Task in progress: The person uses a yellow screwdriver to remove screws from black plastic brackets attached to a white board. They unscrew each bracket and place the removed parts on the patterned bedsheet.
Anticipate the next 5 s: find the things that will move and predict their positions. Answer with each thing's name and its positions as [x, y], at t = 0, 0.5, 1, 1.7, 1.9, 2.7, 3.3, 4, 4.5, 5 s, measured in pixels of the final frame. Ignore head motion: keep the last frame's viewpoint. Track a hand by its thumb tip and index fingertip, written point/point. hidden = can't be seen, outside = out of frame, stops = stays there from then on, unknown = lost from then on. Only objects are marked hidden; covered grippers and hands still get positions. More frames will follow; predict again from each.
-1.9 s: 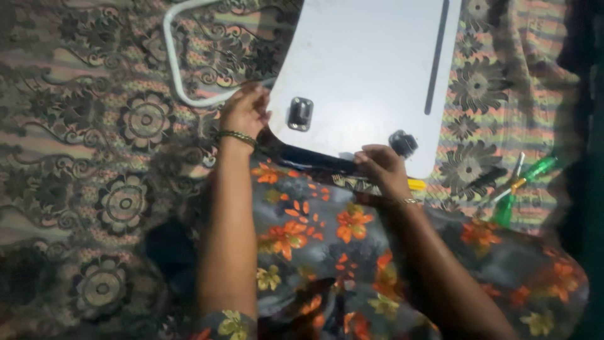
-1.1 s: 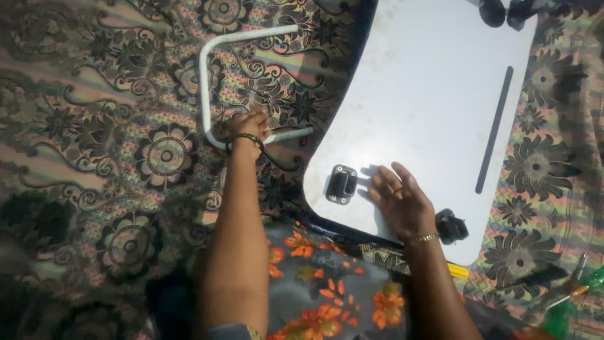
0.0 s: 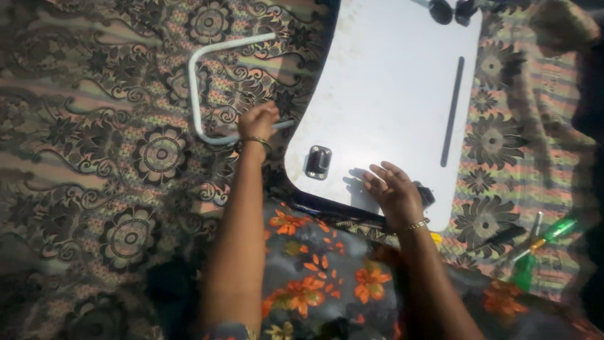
white table board: [394, 109] [394, 109] [394, 109] [394, 109] [394, 109] [394, 109] [394, 109] [392, 131] [417, 149] [425, 166]
black plastic bracket: [424, 195] [424, 195] [424, 195] [420, 200] [419, 198] [272, 129] [245, 121] stops
yellow screwdriver: [435, 237] [435, 237] [435, 237] [435, 237] [435, 237] [435, 237] [435, 237] [435, 237] [435, 237] [424, 259]
left hand: [271, 113]/[272, 106] [326, 141]/[331, 135] [411, 215]/[424, 196] [418, 206]/[423, 187] [416, 201]/[417, 185] [271, 126]/[260, 114] [243, 116]/[232, 111] [312, 117]/[312, 119] [336, 140]/[353, 143] [330, 151]/[353, 160]
right hand: [387, 173]/[383, 164] [462, 223]/[455, 212] [443, 216]/[441, 206] [436, 206]/[422, 201] [437, 208]/[426, 199] [433, 209]/[428, 204] [424, 210]/[425, 204] [413, 226]/[417, 190] [452, 227]/[459, 208] [416, 263]/[429, 248]

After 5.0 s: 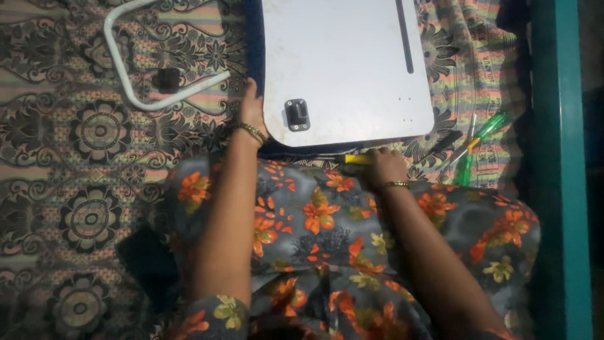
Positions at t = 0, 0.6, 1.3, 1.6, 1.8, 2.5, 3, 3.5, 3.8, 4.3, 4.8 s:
white table board: [342, 71] [344, 60] [345, 45] stops
yellow screwdriver: [355, 159] [376, 138] [370, 93] [371, 85] [350, 91] [340, 92] [339, 91] [337, 89] [335, 89] [331, 86] [327, 90]
left hand: [251, 79]/[283, 87] [220, 83]/[271, 90] [228, 65]/[262, 71] [231, 57]/[262, 69] [234, 59]/[259, 77] [246, 66]/[267, 86] [245, 66]/[261, 87] [247, 61]/[267, 78] [246, 64]/[257, 82] [274, 68]/[262, 63] [322, 104]/[323, 92]
right hand: [361, 172]/[370, 157] [385, 141]/[384, 131] [385, 100]/[388, 92] [379, 102]/[388, 88] [353, 106]/[363, 94] [337, 104]/[355, 80] [335, 102]/[355, 81] [332, 99]/[353, 77] [330, 98]/[351, 84] [324, 93]/[336, 78] [323, 96]/[329, 68]

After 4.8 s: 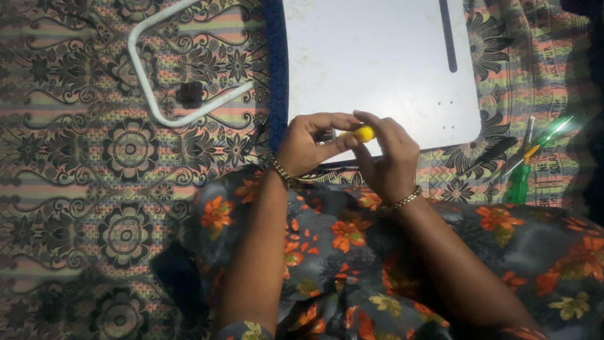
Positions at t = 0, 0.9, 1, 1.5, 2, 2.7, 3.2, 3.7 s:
left hand: [354, 142]/[357, 126] [365, 144]/[367, 123] [366, 146]/[368, 124] [370, 136]/[360, 120] [359, 146]/[368, 134] [364, 130]/[382, 116] [361, 134]/[380, 116] [371, 140]/[380, 128]
right hand: [355, 137]/[360, 112] [351, 140]/[384, 100] [352, 138]/[383, 114] [353, 138]/[360, 128] [348, 144]/[347, 125] [351, 132]/[367, 113] [350, 133]/[363, 115] [354, 134]/[372, 127]

